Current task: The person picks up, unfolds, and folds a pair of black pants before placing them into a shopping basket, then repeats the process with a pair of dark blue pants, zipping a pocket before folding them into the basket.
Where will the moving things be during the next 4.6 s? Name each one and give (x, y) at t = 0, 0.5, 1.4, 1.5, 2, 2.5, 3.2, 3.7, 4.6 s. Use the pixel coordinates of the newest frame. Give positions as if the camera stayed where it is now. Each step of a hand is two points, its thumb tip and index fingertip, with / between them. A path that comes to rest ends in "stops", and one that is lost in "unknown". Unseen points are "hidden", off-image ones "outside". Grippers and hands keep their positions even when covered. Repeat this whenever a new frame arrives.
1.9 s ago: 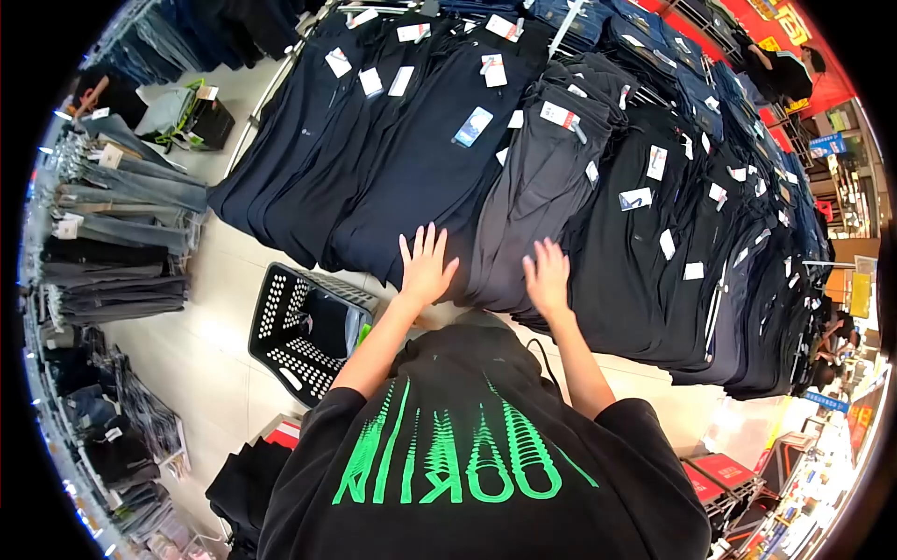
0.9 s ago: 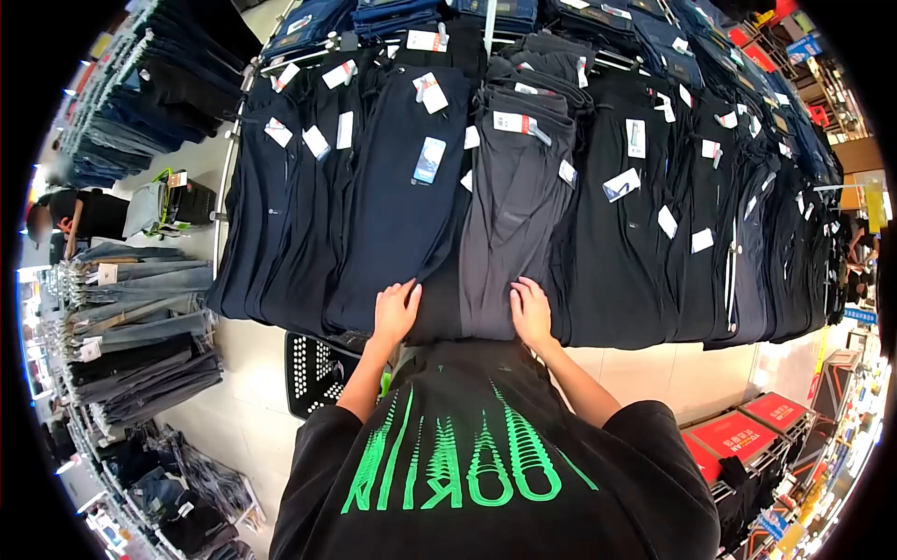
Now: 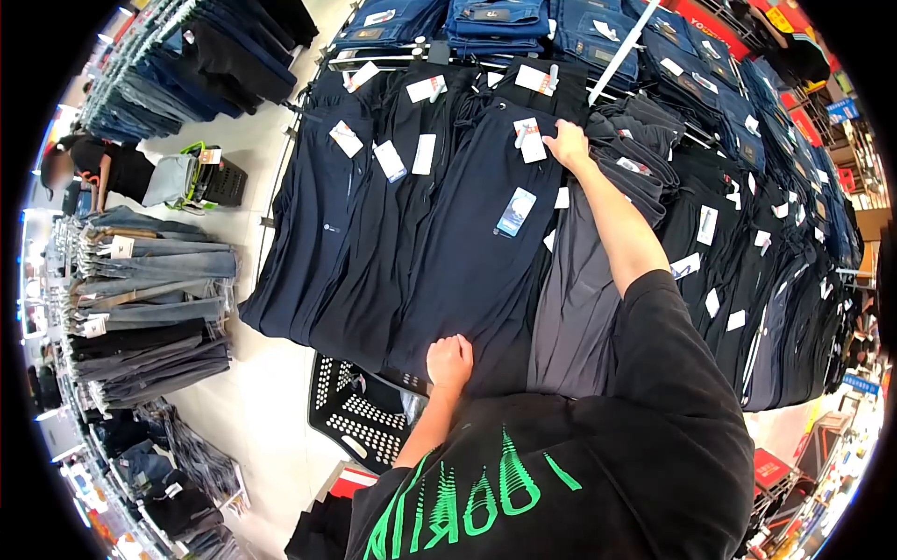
dark blue pants: (476, 252) (474, 247) (504, 320) (503, 333) (588, 310) (568, 370) (542, 355) (525, 350) (569, 353)
left hand: (462, 339)/(460, 352) (463, 338)/(461, 349) (542, 408)/(515, 379) (553, 447)/(534, 440) (560, 374)/(533, 357) (403, 371)/(406, 358) (357, 412)/(366, 398) (331, 400)/(341, 385) (310, 342)/(319, 320)
right hand: (545, 144)/(558, 127) (535, 143)/(544, 120) (603, 368)/(600, 344) (606, 382)/(607, 353) (799, 393)/(801, 365) (729, 404)/(726, 383) (705, 364)/(698, 364) (678, 344)/(691, 344) (715, 363)/(725, 366)

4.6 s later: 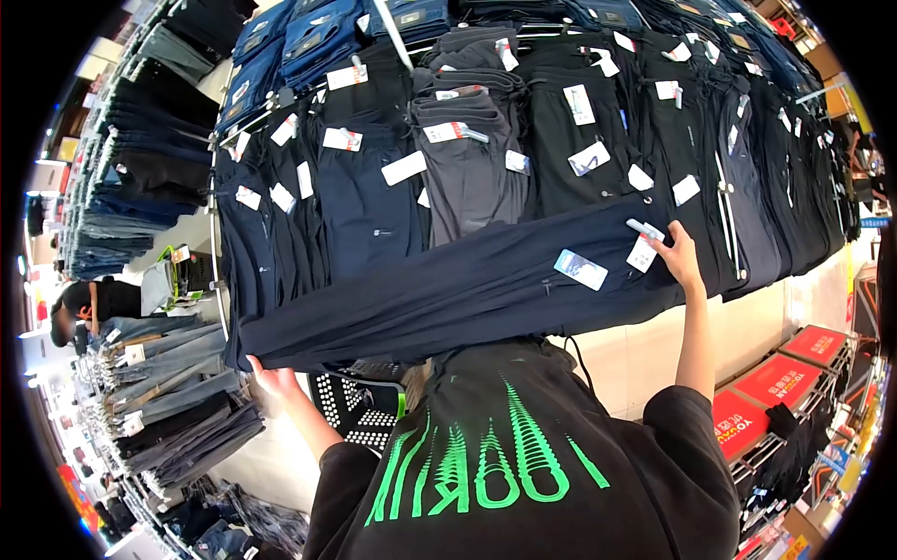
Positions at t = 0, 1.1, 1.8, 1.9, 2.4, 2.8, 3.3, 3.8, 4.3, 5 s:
dark blue pants: (469, 291) (486, 230) (486, 230) (486, 230) (486, 230) (486, 230) (486, 230) (486, 230) (486, 230) (506, 234)
left hand: (246, 354)/(251, 336) (421, 289)/(409, 268) (404, 280)/(399, 267) (404, 283)/(400, 273) (516, 291)/(504, 273) (608, 274)/(606, 250) (616, 253)/(617, 239) (599, 261)/(605, 248) (610, 240)/(610, 230) (607, 250)/(603, 230)
right hand: (653, 239)/(671, 237) (530, 272)/(538, 249) (510, 300)/(513, 291) (522, 294)/(523, 285) (652, 260)/(657, 248) (654, 261)/(659, 246) (656, 261)/(662, 239) (654, 260)/(657, 239) (652, 263)/(651, 248) (653, 263)/(651, 251)

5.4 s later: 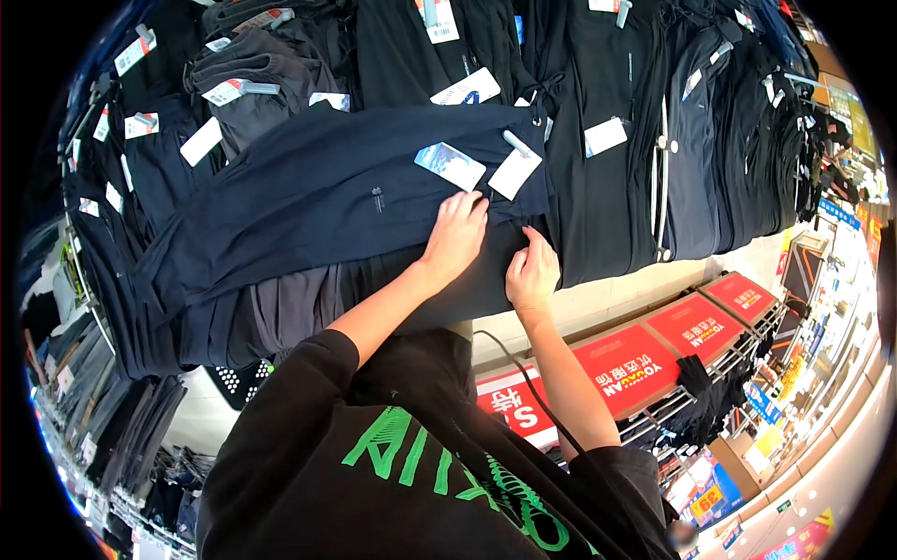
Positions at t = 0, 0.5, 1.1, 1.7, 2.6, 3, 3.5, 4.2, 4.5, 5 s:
dark blue pants: (334, 193) (331, 200) (318, 197) (298, 207) (297, 206) (298, 206) (297, 203) (318, 194) stops
left hand: (485, 220)/(487, 201) (492, 194)/(481, 192) (473, 195)/(466, 199) (475, 208)/(468, 212) (456, 213)/(444, 217) (454, 219)/(444, 219) (446, 220)/(440, 217) (455, 220)/(455, 206) (466, 257)/(467, 245) (494, 187)/(487, 169)
right hand: (527, 249)/(528, 231) (526, 250)/(526, 230) (513, 242)/(521, 222) (488, 209)/(487, 192) (488, 210)/(482, 198) (491, 215)/(486, 203) (492, 214)/(486, 203) (490, 220)/(485, 213) (469, 206)/(473, 205) (489, 211)/(494, 212)

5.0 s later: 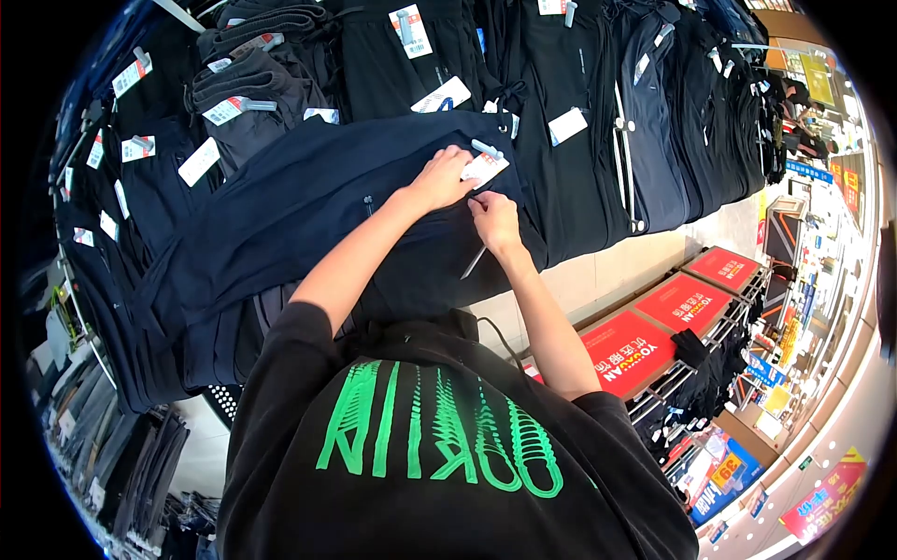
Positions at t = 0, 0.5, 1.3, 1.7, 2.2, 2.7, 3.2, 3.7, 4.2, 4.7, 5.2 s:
left hand: (475, 178)/(466, 163) (478, 182)/(477, 164) (497, 188)/(480, 175) (501, 183)/(483, 173) (472, 192)/(462, 184) (461, 196)/(450, 196) (505, 187)/(485, 183) (515, 166)/(500, 162) (432, 217)/(423, 202) (375, 236)/(383, 226) (490, 207)/(487, 188)
right hand: (473, 201)/(477, 202) (485, 194)/(489, 195) (488, 199)/(493, 196) (486, 202)/(489, 194) (504, 182)/(507, 184) (499, 183)/(502, 188) (497, 199)/(500, 198) (435, 231)/(441, 234) (449, 216)/(452, 214) (507, 189)/(509, 196) (518, 189)/(521, 194)

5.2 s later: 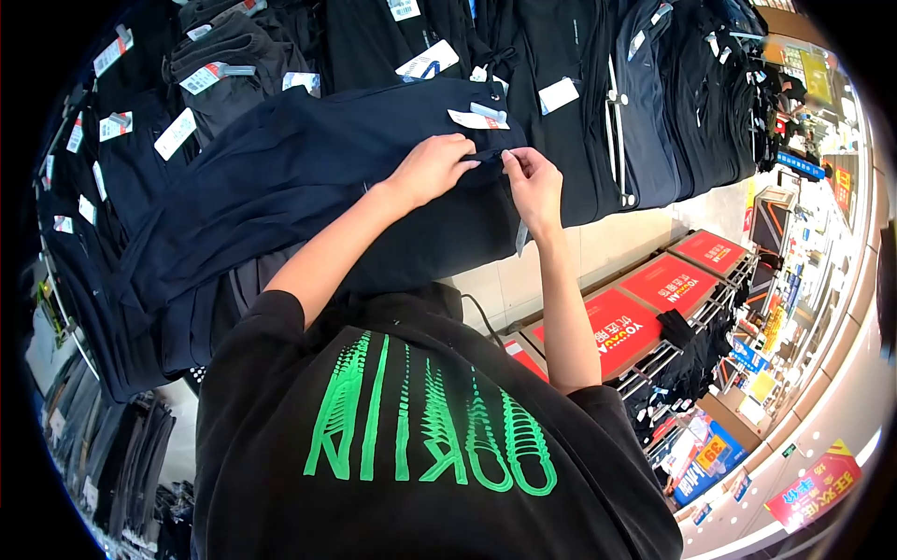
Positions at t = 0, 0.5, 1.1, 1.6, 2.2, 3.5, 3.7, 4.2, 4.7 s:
dark blue pants: (301, 168) (297, 168) (298, 165) (298, 167) (298, 169) (302, 171) (289, 170) (285, 175) (262, 183)
left hand: (477, 170)/(474, 151) (464, 157)/(461, 160) (483, 142)/(471, 150) (498, 157)/(478, 153) (506, 139)/(484, 136) (390, 223)/(388, 191) (380, 225)/(376, 193) (400, 271)/(383, 247) (368, 281)/(350, 259)
right hand: (507, 153)/(510, 158) (507, 152)/(509, 156) (509, 155)/(513, 155) (474, 173)/(479, 179) (412, 218)/(417, 217) (513, 160)/(512, 169) (495, 179)/(502, 180) (512, 158)/(527, 143) (527, 149)/(523, 152)

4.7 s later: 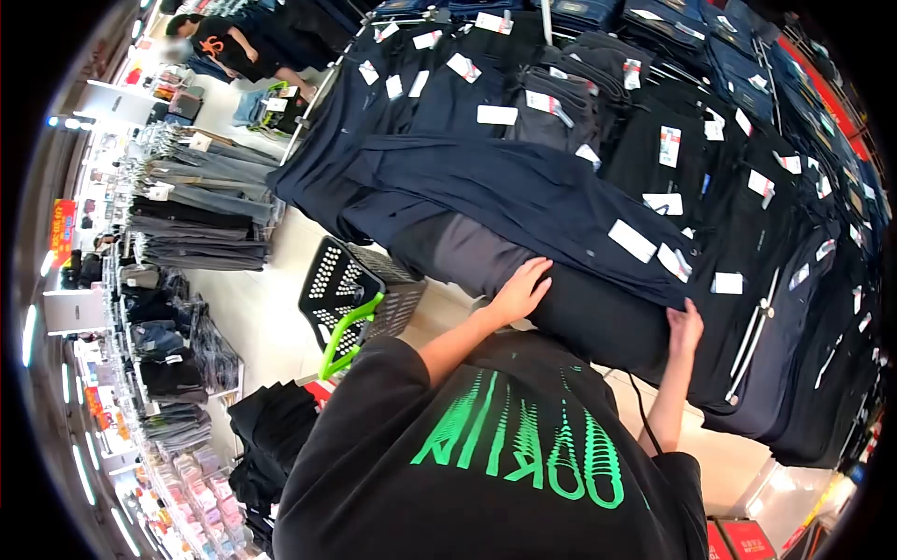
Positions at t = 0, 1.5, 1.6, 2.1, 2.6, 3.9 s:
dark blue pants: (512, 199) (538, 175) (550, 173) (545, 176) (545, 189) (598, 225)
left hand: (549, 283)/(549, 264) (359, 56)/(374, 56) (358, 59)/(371, 62) (373, 161)/(379, 166) (364, 148)/(360, 151) (636, 343)/(649, 333)
right hand: (689, 299)/(685, 302) (753, 174)/(748, 175) (738, 173)/(735, 173) (663, 288)/(664, 297) (671, 307)/(674, 317) (648, 317)/(651, 312)

